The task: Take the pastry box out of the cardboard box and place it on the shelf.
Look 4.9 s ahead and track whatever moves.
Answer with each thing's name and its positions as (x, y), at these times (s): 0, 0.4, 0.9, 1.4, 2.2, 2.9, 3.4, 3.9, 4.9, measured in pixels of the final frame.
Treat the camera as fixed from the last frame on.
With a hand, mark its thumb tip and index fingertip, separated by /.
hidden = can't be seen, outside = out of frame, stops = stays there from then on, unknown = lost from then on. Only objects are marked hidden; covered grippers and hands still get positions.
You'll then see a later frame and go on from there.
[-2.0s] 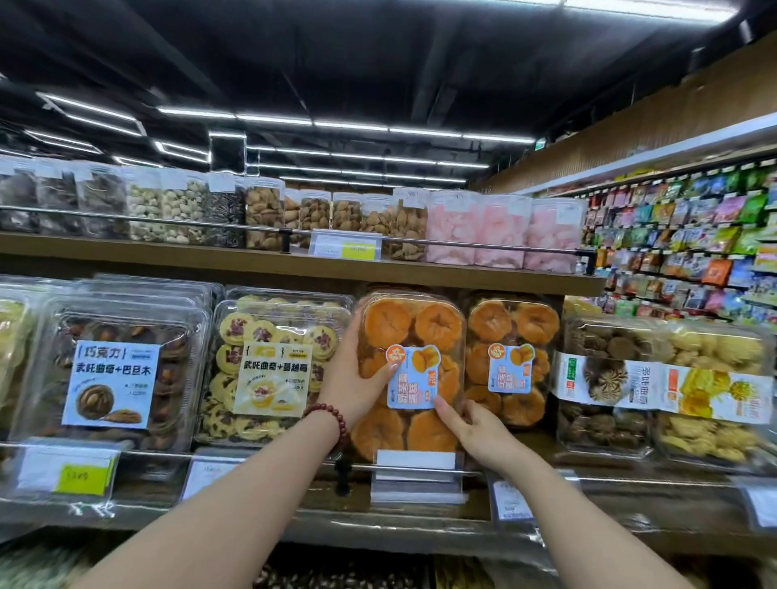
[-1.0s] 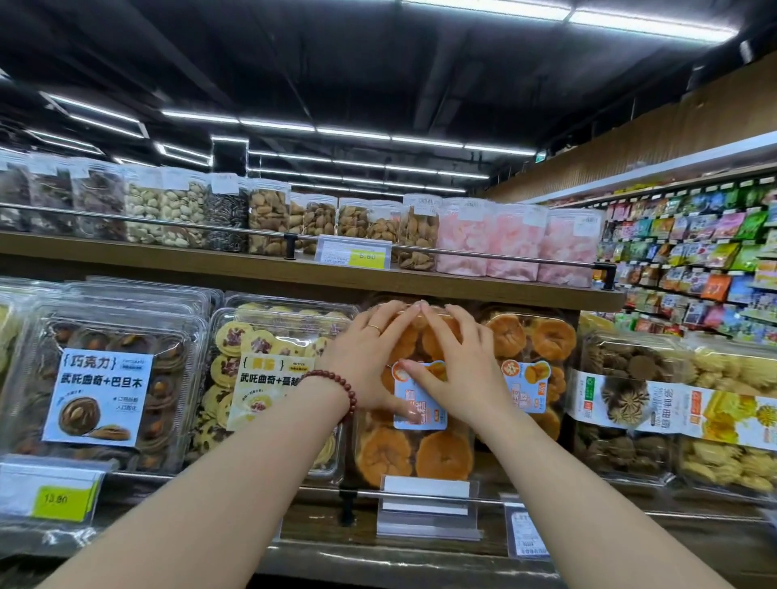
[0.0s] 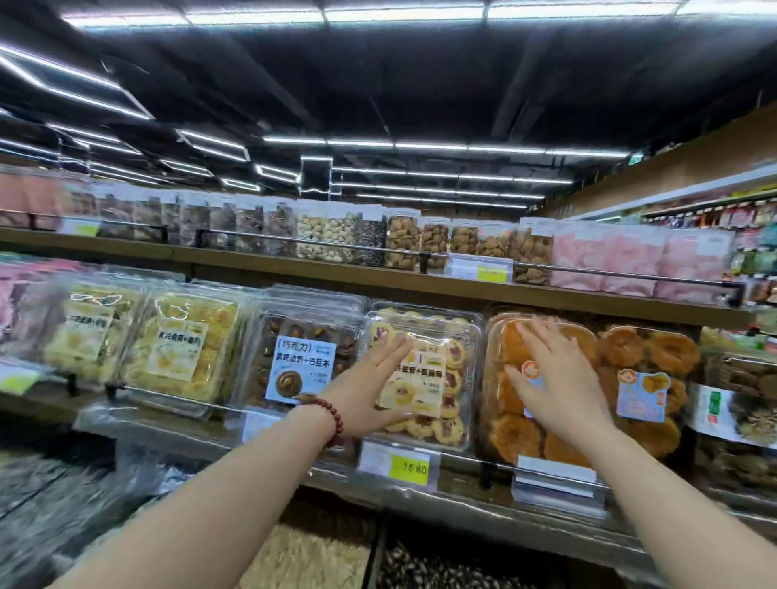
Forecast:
clear box of chocolate almond cookies: (301, 368) (301, 368) (301, 368) (301, 368) (295, 367) (274, 364) (284, 365) (243, 364) (243, 364)
left hand: (416, 411)/(416, 335) (269, 395)/(268, 326) (333, 395)/(344, 341) (394, 410)/(413, 369) (252, 351)/(221, 331) (237, 339)/(228, 299) (263, 377)/(272, 313) (200, 346)/(217, 321) unknown
right hand: (506, 363)/(517, 321) (368, 379)/(408, 358) (352, 367)/(374, 356) (412, 421)/(408, 357) (291, 389)/(358, 355) (277, 371)/(339, 311) (277, 385)/(307, 308) (286, 370)/(301, 364) outside

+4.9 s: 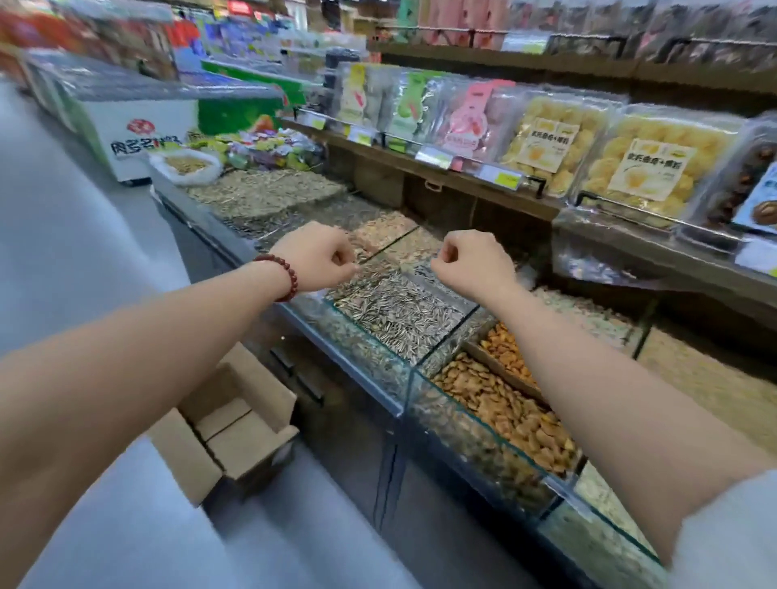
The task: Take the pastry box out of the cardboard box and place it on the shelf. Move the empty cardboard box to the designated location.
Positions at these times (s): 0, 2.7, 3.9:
open empty cardboard box: (225, 425) (221, 402) outside
left hand: (358, 265)/(336, 278) (181, 365)/(176, 366) outside
right hand: (439, 261)/(442, 269) (251, 429)/(245, 424) (24, 189)/(22, 190)

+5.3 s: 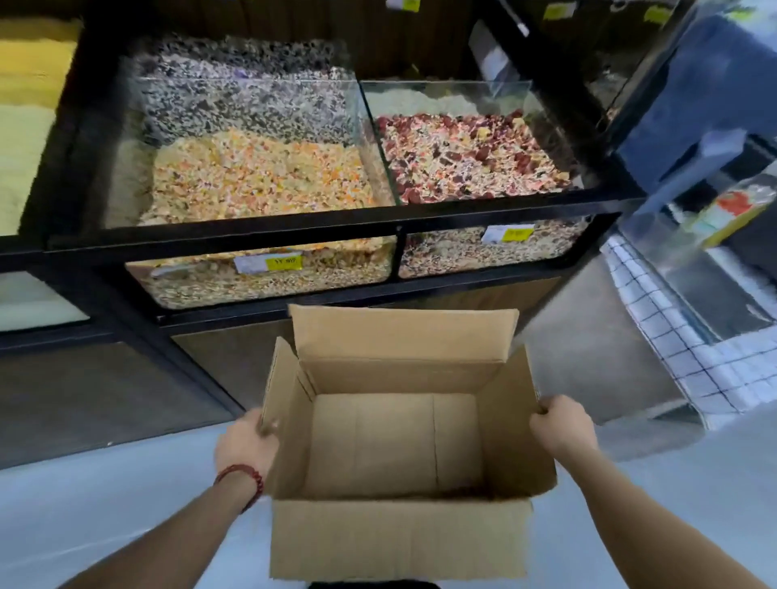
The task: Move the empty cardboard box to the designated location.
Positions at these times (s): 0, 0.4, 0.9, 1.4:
open empty cardboard box: (398, 437) (405, 422) (394, 428) (395, 430)
left hand: (267, 426)/(273, 420) (302, 461)/(305, 457) (313, 454)/(316, 461) (319, 461)/(322, 463)
right hand: (545, 424)/(543, 429) (504, 403)/(495, 405) (473, 417)/(472, 423) (473, 420)/(474, 426)

